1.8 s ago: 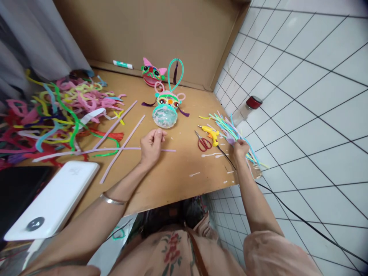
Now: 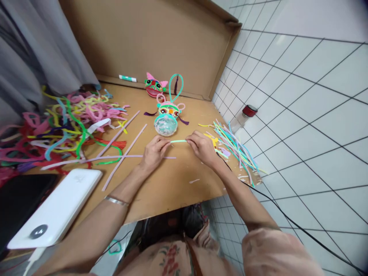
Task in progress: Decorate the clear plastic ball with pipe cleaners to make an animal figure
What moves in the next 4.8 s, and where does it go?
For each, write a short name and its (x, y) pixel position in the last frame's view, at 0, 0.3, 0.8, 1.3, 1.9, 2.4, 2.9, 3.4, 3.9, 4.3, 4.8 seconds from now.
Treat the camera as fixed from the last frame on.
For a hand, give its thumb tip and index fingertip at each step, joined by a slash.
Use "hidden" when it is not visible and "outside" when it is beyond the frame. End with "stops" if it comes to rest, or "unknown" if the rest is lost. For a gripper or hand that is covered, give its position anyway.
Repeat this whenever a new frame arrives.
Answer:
mint green pipe cleaner: (178, 142) (178, 130) (164, 115) (160, 107) (163, 111) (224, 108) hidden hidden hidden hidden hidden
bundle of straight pastel pipe cleaners: (235, 146) (235, 146) (235, 146) (235, 146) (235, 146) (235, 146) (235, 146) (235, 145) (240, 134) (229, 144) (229, 144)
left hand: (170, 143)/(172, 144) (160, 136)/(160, 138) (151, 128)/(150, 130) (152, 126)/(151, 127) (156, 128)/(158, 128) (162, 133)/(160, 125) (164, 135)/(164, 129) stops
right hand: (188, 141)/(184, 142) (199, 134)/(194, 135) (179, 129)/(177, 130) (168, 120)/(170, 122) (171, 125)/(173, 126) (230, 125)/(230, 123) (243, 143)/(243, 143) (234, 150)/(238, 149) (241, 140)/(242, 138) (235, 138)/(235, 138) (234, 141)/(232, 142)

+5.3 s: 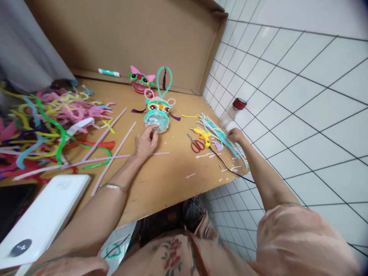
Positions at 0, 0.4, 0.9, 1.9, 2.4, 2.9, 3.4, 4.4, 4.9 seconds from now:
light blue pipe cleaner: hidden (236, 125) (231, 110) (208, 115) (171, 120) (173, 116) (219, 131) hidden hidden
left hand: (156, 133)/(158, 128) (157, 133)/(158, 128) (155, 130)/(152, 121) (154, 127)/(147, 118) (142, 122)/(136, 116) (142, 122)/(140, 118) (144, 124)/(143, 120) (144, 126)/(145, 122) (143, 126)/(145, 122)
right hand: (229, 139)/(227, 138) (240, 128)/(236, 124) (239, 113)/(237, 112) (215, 119)/(211, 121) (183, 123)/(181, 125) (185, 120)/(181, 121) (219, 138)/(223, 133) (230, 133)/(229, 132) (220, 140)/(220, 141)

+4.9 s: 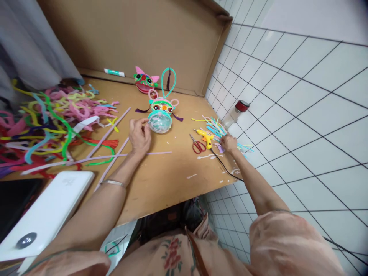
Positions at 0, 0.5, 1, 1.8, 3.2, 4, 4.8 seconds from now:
tangled bunch of multicolored pipe cleaners: (55, 123) (55, 123) (55, 123) (55, 123) (55, 123) (55, 123) (80, 116)
left hand: (147, 126)/(148, 121) (148, 126)/(150, 122) (148, 126)/(148, 122) (148, 127)/(149, 123) (118, 117)/(118, 111) (114, 124)/(108, 116) (57, 83)/(53, 92)
right hand: (222, 142)/(221, 143) (223, 147)/(219, 146) (226, 143)/(223, 138) (219, 141)/(217, 142) (153, 139)/(145, 138) (151, 144)/(142, 143) (150, 144)/(142, 144)

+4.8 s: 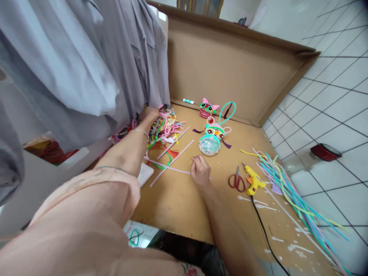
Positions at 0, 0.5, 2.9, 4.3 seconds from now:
tangled bunch of multicolored pipe cleaners: (161, 129) (159, 122) (153, 122) (154, 135)
left hand: (159, 108)/(155, 113) (157, 93)/(157, 95) (152, 76)/(156, 81) unknown

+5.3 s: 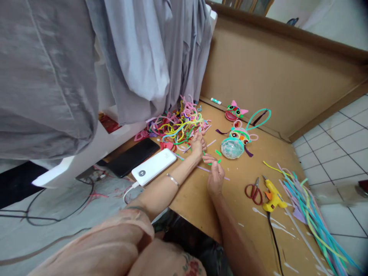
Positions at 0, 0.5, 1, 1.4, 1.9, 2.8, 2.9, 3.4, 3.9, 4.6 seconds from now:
bright green pipe cleaner: (209, 159) (204, 160) (205, 159) (207, 159) (218, 155) (217, 157) (218, 157) (231, 161) (219, 160) (220, 175)
bright green pipe cleaner: hidden hidden hidden hidden hidden (186, 121) (213, 128) (225, 157) (215, 150) (214, 169)
red tassel: (198, 148) (198, 148) (198, 148) (198, 148) (198, 148) (205, 146) (202, 152) (204, 176) (204, 179) (204, 179)
left hand: (201, 128)/(203, 134) (197, 128)/(199, 132) (199, 128)/(200, 132) (193, 128)/(195, 131) (189, 137)/(190, 133) (198, 126)/(201, 128) (208, 133)/(206, 137) (222, 159)/(217, 163) (194, 136)/(197, 136) (233, 164)/(226, 168)
right hand: (215, 163)/(205, 165) (219, 158)/(215, 173) (215, 162)/(211, 174) (218, 165)/(215, 178) (218, 166)/(213, 177) (218, 164)/(209, 165) (220, 163)/(212, 163) (226, 157)/(222, 158) (245, 158)/(237, 167) (251, 158)/(243, 167)

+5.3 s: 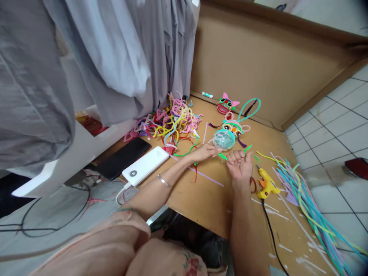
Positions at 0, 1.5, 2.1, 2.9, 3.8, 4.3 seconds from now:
bright green pipe cleaner: (225, 158) (217, 181) (212, 186) (204, 149) (197, 142) (201, 135)
bright green pipe cleaner: (223, 156) (214, 171) (214, 172) (203, 147) (195, 140) (200, 130)
left hand: (225, 148)/(211, 157) (201, 131)/(196, 124) (222, 146)/(222, 148) (193, 126)/(192, 130) (173, 119)/(175, 122) (188, 115)/(194, 116)
right hand: (251, 151)/(242, 158) (223, 150)/(221, 154) (212, 151)/(209, 160) (209, 156)/(206, 159) (212, 156)/(210, 161) (217, 151)/(215, 156)

